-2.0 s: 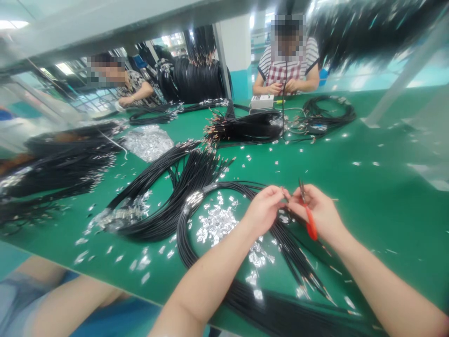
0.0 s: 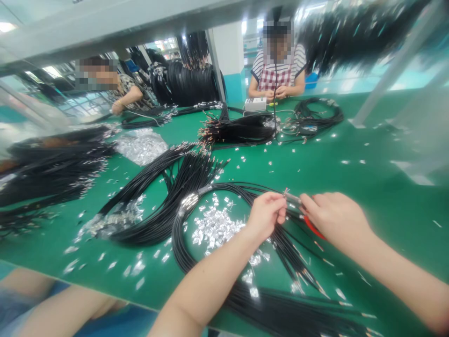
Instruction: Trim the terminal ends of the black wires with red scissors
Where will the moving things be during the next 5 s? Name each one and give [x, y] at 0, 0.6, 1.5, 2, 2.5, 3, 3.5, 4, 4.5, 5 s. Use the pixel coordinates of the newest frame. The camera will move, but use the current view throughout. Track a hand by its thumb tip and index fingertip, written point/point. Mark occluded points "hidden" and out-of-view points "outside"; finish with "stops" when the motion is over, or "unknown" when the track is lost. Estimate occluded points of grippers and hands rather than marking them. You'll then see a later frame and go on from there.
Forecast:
red-handled scissors: [307, 217] [313, 221] [306, 218] [308, 215] [301, 213] [301, 217] [316, 219] [324, 216] [364, 224] [378, 220]
black wire: [276, 199] [279, 202] [274, 200] [271, 198] [272, 200] [271, 200] [273, 200] [297, 211] [338, 219] [338, 219]
left hand: [290, 199]/[283, 198] [294, 202]/[285, 202] [287, 199]/[283, 202] [284, 196]/[281, 199] [282, 196]/[280, 202] [280, 197]/[279, 201] [283, 199]/[281, 202] [305, 218]/[301, 221] [308, 230]/[311, 223] [324, 242]/[323, 245]
right hand: [309, 204]/[311, 208] [316, 208]/[319, 213] [311, 203]/[309, 206] [306, 202]/[313, 208] [301, 200]/[305, 205] [307, 204]/[306, 209] [310, 207]/[313, 211] [307, 207]/[309, 201] [348, 214]/[350, 208] [358, 212]/[361, 200]

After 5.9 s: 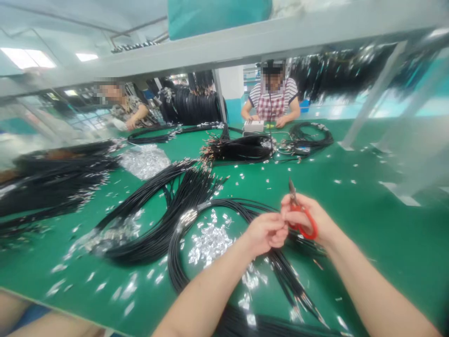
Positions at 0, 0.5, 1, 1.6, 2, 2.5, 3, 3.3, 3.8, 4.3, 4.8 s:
red-handled scissors: [300, 213] [295, 211] [293, 217] [295, 213] [295, 215] [294, 215] [292, 221] [289, 226] [292, 227] [297, 218] [293, 220]
black wire: [277, 220] [273, 215] [271, 217] [274, 218] [274, 219] [275, 217] [266, 211] [264, 209] [265, 210] [270, 214] [275, 221]
left hand: [288, 224]/[285, 228] [285, 216]/[278, 217] [283, 220]/[276, 221] [283, 216]/[280, 223] [283, 217]/[279, 223] [282, 216]/[279, 223] [273, 207]/[272, 213] [271, 205]/[270, 211] [271, 207]/[270, 213] [279, 216]/[277, 219] [284, 220]/[279, 226]
right hand: [285, 213]/[285, 203] [282, 206]/[285, 197] [278, 211]/[283, 204] [281, 209]/[286, 200] [282, 210]/[287, 203] [282, 209]/[286, 205] [277, 218]/[282, 210] [276, 225]/[278, 217] [278, 223]/[280, 217] [280, 210]/[283, 204] [278, 211]/[282, 206]

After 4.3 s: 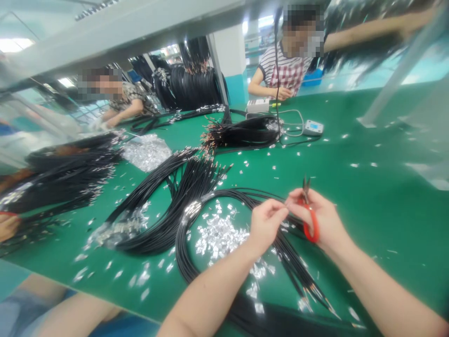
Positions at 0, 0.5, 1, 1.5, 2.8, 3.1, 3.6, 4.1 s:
red-handled scissors: [309, 213] [305, 214] [307, 215] [309, 209] [295, 221] stops
black wire: [278, 207] [283, 214] [281, 209] [279, 206] [271, 202] stops
left hand: [288, 209]/[286, 212] [294, 215]/[289, 219] [292, 213]/[284, 213] [289, 208]/[287, 212] [275, 198]/[276, 200] [276, 198]/[277, 200] [278, 199]/[276, 198] [274, 196]/[274, 196]
right hand: [289, 203]/[293, 196] [287, 204]/[291, 198] [290, 204]/[294, 201] [289, 200]/[293, 197] [275, 213]/[285, 208] stops

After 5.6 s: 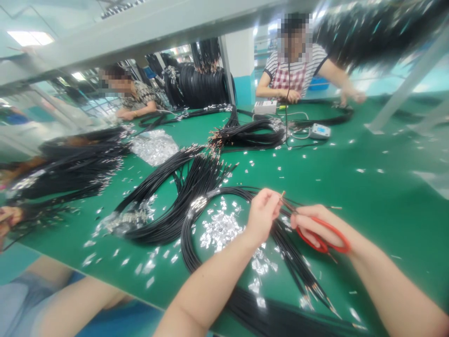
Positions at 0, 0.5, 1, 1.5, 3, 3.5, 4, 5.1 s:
red-handled scissors: [314, 227] [317, 223] [310, 218] [308, 219] [313, 222] [314, 227] [316, 226] [310, 227]
black wire: [275, 201] [277, 200] [277, 202] [278, 204] [283, 207] [283, 207] [284, 209] [280, 209]
left hand: [280, 192]/[279, 200] [285, 197]/[280, 200] [285, 197]/[285, 202] [287, 200]/[285, 205] [295, 207]/[287, 210] [294, 207]/[286, 210] [296, 210]/[287, 212] [288, 210]/[283, 213]
right hand: [293, 217]/[297, 231] [303, 205]/[301, 224] [299, 212]/[297, 204] [307, 206]/[305, 203] [309, 212]/[310, 207] [312, 215]/[320, 222] [319, 215]/[324, 222] [322, 218]/[314, 217]

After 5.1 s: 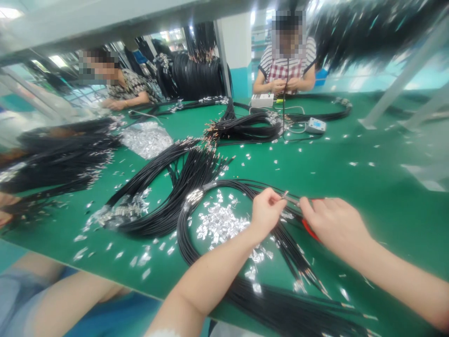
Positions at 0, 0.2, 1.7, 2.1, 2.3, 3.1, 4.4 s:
red-handled scissors: [305, 217] [309, 220] [373, 221] [386, 216] [356, 204] [301, 183] [299, 192]
black wire: [277, 199] [280, 201] [348, 212] [348, 212] hidden hidden hidden
black wire: hidden hidden hidden [310, 234] [288, 196] [279, 194] [277, 197]
left hand: [285, 201]/[279, 205] [287, 202]/[282, 205] [312, 232]/[309, 227] [312, 234]/[310, 235] [298, 200]/[292, 199] [288, 194]/[284, 199] [284, 194]/[280, 203]
right hand: [317, 209]/[309, 207] [316, 209]/[315, 214] [358, 216]/[360, 203] [366, 209]/[371, 197] [336, 198]/[339, 180] [289, 184]/[289, 174] [284, 190]/[289, 182]

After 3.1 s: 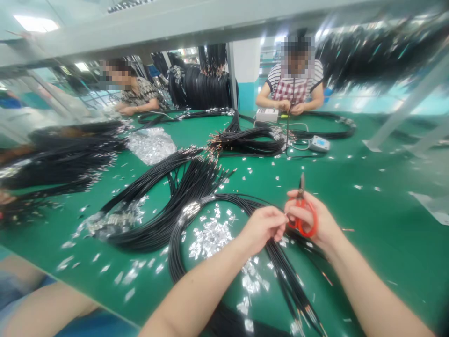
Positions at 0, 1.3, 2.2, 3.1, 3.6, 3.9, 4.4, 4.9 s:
red-handled scissors: [302, 208] [300, 217] [294, 224] [291, 230] [307, 225] [304, 225] [301, 226] [301, 228]
black wire: [279, 217] [276, 221] [265, 208] [267, 210] [271, 212] [276, 218] [279, 222] [276, 218]
left hand: [288, 218]/[284, 222] [284, 218]/[279, 227] [273, 204]/[271, 210] [275, 208]/[272, 212] [277, 209]/[275, 215] [284, 217]/[281, 223] [289, 223]/[284, 229] [286, 221]/[283, 221]
right hand: [290, 208]/[290, 196] [284, 214]/[290, 204] [279, 221]/[283, 213] [276, 224]/[279, 213] [287, 212]/[288, 205] [286, 212]/[290, 205] [283, 214]/[287, 211] [285, 212]/[290, 212]

